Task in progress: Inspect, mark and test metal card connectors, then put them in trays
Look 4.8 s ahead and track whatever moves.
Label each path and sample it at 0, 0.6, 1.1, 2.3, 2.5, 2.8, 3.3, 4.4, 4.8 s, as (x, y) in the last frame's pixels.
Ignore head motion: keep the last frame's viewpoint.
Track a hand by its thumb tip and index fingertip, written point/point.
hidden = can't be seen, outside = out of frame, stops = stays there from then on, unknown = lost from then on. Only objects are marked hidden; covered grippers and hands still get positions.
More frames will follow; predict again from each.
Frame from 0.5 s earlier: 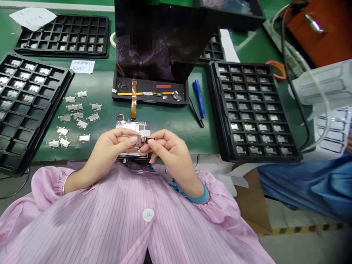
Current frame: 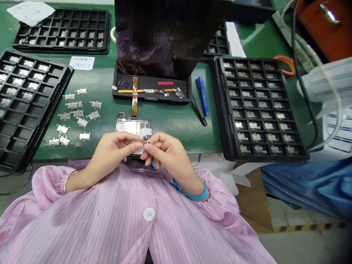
silver metal card connector: (141, 145) (159, 126) (159, 128) (156, 123) stops
left hand: (143, 144)/(143, 142) (121, 154)/(126, 149) (133, 155)/(140, 147) (146, 159)/(144, 133) (149, 156)/(146, 131) (145, 97)/(145, 64) outside (140, 136)/(144, 126) (139, 136)/(145, 126)
right hand: (143, 143)/(149, 147) (163, 126)/(165, 122) (163, 128)/(165, 124) (159, 121)/(161, 119) (158, 121)/(160, 119) (161, 121)/(162, 120) (162, 123)/(162, 121) (160, 121)/(162, 120) (159, 122)/(161, 121)

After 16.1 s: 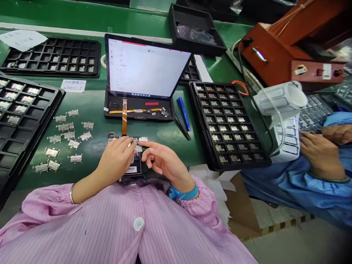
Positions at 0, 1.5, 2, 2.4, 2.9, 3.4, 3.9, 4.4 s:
silver metal card connector: (143, 140) (160, 151) (156, 140) stops
silver metal card connector: (88, 125) (88, 125) (88, 125) (88, 124) (124, 160) (133, 160) (133, 161) (135, 164)
small black SIM card tray: hidden hidden (162, 138) (153, 138) (144, 151) (142, 159) (142, 159) (140, 164)
left hand: (134, 151)/(137, 144) (155, 149)/(154, 150) (153, 135)/(155, 128) (87, 128)/(86, 121) (125, 156)/(113, 154) (135, 157)/(133, 156) (134, 156)/(133, 155) (136, 159)/(136, 156)
right hand: (149, 149)/(139, 143) (156, 150)/(158, 154) (165, 139)/(164, 141) (157, 140)/(160, 140) (145, 151)/(149, 155) (142, 158)/(148, 162) (143, 159)/(148, 163) (139, 164)/(145, 168)

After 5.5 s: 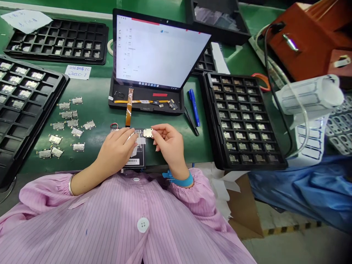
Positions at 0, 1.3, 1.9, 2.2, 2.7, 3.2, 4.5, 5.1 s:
left hand: (135, 143)/(138, 135) (148, 136)/(147, 134) (134, 142)/(136, 134) (134, 142)/(136, 134) (134, 141)/(136, 133) (134, 139)/(136, 133) (134, 142)/(137, 133) (145, 144)/(146, 139)
right hand: (152, 131)/(152, 129) (152, 132)/(152, 124) (155, 130)/(153, 127) (156, 130)/(153, 128) (154, 131)/(152, 130) (154, 130)/(152, 129) (154, 139)/(141, 138) (150, 146)/(147, 140)

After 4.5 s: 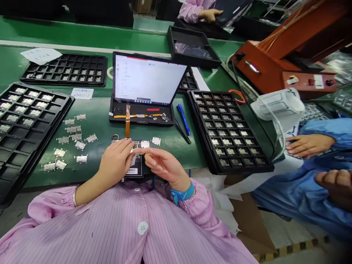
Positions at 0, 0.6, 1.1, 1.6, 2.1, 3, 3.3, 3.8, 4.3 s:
silver metal card connector: (145, 144) (146, 144) (147, 144) (151, 146) (154, 148) (154, 148) (154, 148) hidden hidden
silver metal card connector: (91, 138) (91, 138) (91, 138) (92, 137) (114, 145) (136, 160) (138, 160) (145, 143) (148, 144)
small black SIM card tray: hidden hidden (169, 145) (153, 148) (146, 155) (145, 160) (143, 162) hidden hidden
left hand: (133, 153)/(135, 145) (143, 154)/(144, 149) (144, 144)/(147, 145) (94, 138)/(92, 134) (114, 146)/(107, 149) (137, 158)/(134, 153) (140, 160)/(137, 154) (134, 153)/(137, 146) (134, 154)/(138, 147)
right hand: (151, 149)/(139, 148) (148, 155)/(144, 150) (169, 146)/(168, 150) (156, 149)/(155, 151) (149, 154)/(150, 157) (145, 159)/(150, 165) (142, 161)/(147, 167) (148, 144)/(150, 145) (152, 145)/(155, 149)

